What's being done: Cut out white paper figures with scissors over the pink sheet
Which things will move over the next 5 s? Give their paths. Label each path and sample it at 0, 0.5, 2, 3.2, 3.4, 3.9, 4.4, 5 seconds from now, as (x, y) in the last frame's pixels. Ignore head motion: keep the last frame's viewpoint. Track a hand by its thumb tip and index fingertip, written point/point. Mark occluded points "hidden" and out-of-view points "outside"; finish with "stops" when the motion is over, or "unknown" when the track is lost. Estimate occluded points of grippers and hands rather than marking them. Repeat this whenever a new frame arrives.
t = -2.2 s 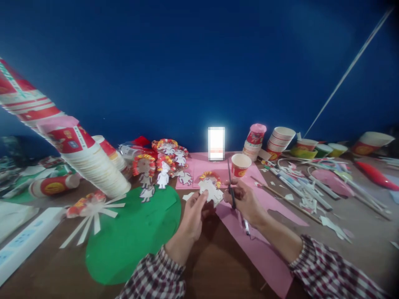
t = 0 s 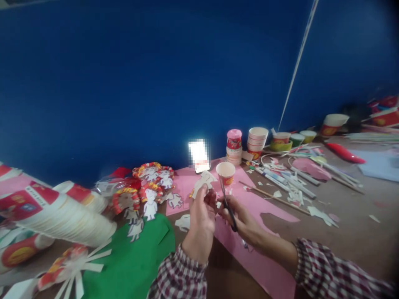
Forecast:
black-handled scissors: (227, 206) (231, 210) (232, 209) (230, 227) (230, 227) (232, 229) (231, 230) (229, 221)
white paper figure with untrimmed edges: (204, 182) (214, 188) (220, 195) (207, 211) (205, 214) (208, 223) (207, 223) (207, 208)
left hand: (207, 186)/(206, 189) (220, 193)/(219, 194) (224, 195)/(222, 197) (210, 215)/(208, 212) (209, 217)/(208, 214) (212, 224)/(211, 222) (209, 220)/(210, 217) (209, 212)/(210, 212)
right hand: (222, 210)/(217, 201) (225, 209)/(221, 208) (222, 213)/(222, 206) (226, 235)/(224, 232) (228, 234)/(223, 230) (232, 240)/(226, 237) (230, 241)/(226, 238) (224, 229)/(222, 225)

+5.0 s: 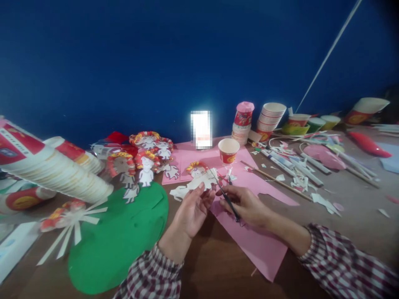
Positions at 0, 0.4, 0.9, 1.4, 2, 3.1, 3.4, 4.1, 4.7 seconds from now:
black-handled scissors: (225, 195) (222, 200) stops
white paper figure with untrimmed edges: (204, 180) (199, 184) (198, 184) (196, 184) (197, 186) (196, 186) (197, 186) (198, 185) (199, 182)
right hand: (219, 202)/(218, 198) (218, 210)/(219, 209) (218, 210)/(218, 209) (219, 213)/(219, 211) (217, 211)/(218, 210) (217, 209)/(222, 212) (217, 209)/(222, 212) (220, 212)/(221, 211) (218, 209)/(221, 213)

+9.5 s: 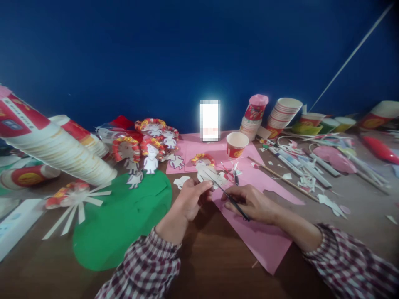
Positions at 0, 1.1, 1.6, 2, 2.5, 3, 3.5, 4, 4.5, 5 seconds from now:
black-handled scissors: (230, 198) (231, 199) (232, 199) (231, 199) (231, 196) (233, 189) (234, 188) (235, 187) stops
white paper figure with untrimmed edges: (211, 175) (212, 176) (213, 177) (212, 177) (202, 172) (212, 174) (218, 179) stops
left hand: (214, 183)/(211, 185) (217, 185)/(214, 187) (216, 182)/(213, 180) (215, 182)/(212, 181) (208, 176)/(202, 175) (212, 178)/(210, 180) (220, 183)/(220, 184) stops
right hand: (225, 205)/(226, 207) (226, 205)/(225, 205) (226, 205)/(227, 206) (228, 207)/(225, 204) (226, 201)/(224, 201) (227, 194)/(225, 193) (231, 195)/(225, 193) (232, 194)/(226, 193) stops

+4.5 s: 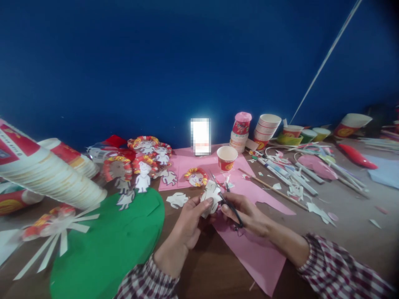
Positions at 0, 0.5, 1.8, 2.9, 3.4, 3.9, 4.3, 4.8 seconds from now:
white paper figure with untrimmed edges: (211, 198) (209, 197) (205, 196) (206, 199) (205, 199) (201, 196) (205, 197) (205, 196)
left hand: (213, 198)/(214, 201) (212, 198)/(213, 201) (207, 195)/(206, 197) (208, 196)/(207, 200) (207, 196)/(206, 199) (202, 192)/(199, 194) (205, 194)/(203, 198) (204, 193)/(202, 198)
right hand: (221, 209)/(219, 209) (222, 208)/(219, 209) (220, 208)/(221, 212) (222, 211)/(219, 211) (221, 212)/(221, 213) (220, 212)/(223, 216) (220, 212)/(219, 213) (220, 212)/(223, 214)

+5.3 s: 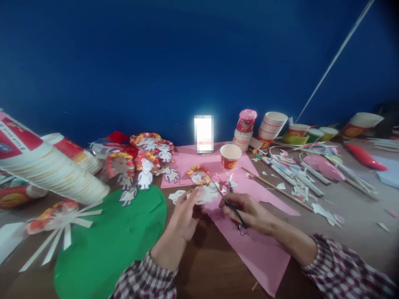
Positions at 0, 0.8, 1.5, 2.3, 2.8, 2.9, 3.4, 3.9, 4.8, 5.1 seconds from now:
left hand: (203, 188)/(201, 191) (209, 192)/(206, 198) (211, 194)/(207, 200) (210, 194)/(206, 199) (209, 193)/(203, 196) (208, 193)/(204, 197) (209, 193)/(203, 200) (209, 194)/(204, 200) (210, 194)/(207, 197) (209, 194)/(204, 195)

